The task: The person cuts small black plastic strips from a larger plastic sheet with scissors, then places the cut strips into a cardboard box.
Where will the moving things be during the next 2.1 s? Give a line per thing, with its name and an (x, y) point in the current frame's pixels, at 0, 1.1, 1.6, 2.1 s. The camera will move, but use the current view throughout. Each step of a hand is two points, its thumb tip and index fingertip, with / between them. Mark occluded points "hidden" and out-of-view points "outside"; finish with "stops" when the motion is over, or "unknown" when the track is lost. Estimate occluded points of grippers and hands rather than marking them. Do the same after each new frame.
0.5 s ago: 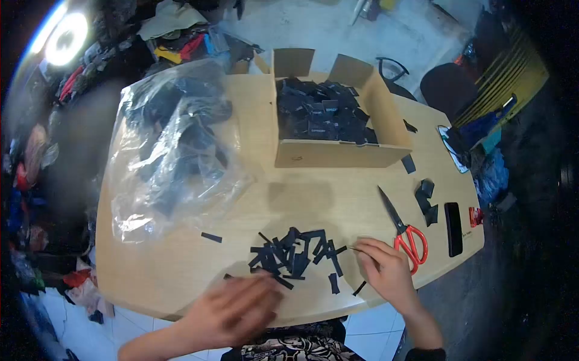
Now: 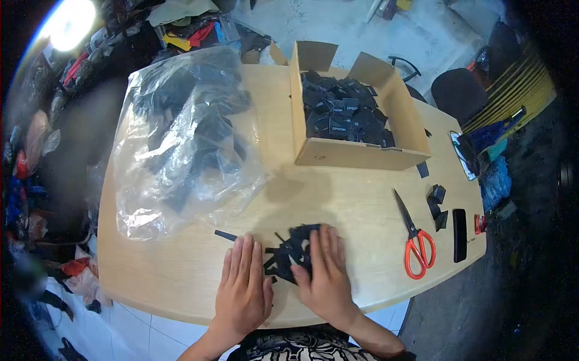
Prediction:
pile of small black strips: (293, 254) (189, 251) (189, 257) (198, 269)
clear plastic bag of black sheets: (186, 141) (186, 141) (186, 141) (181, 123)
left hand: (260, 280)/(254, 243) (171, 266)/(174, 241) (168, 268)/(168, 240) (120, 175)/(114, 160)
right hand: (297, 267)/(322, 233) (196, 268)/(204, 230) (202, 292)/(210, 249) (204, 187)/(194, 152)

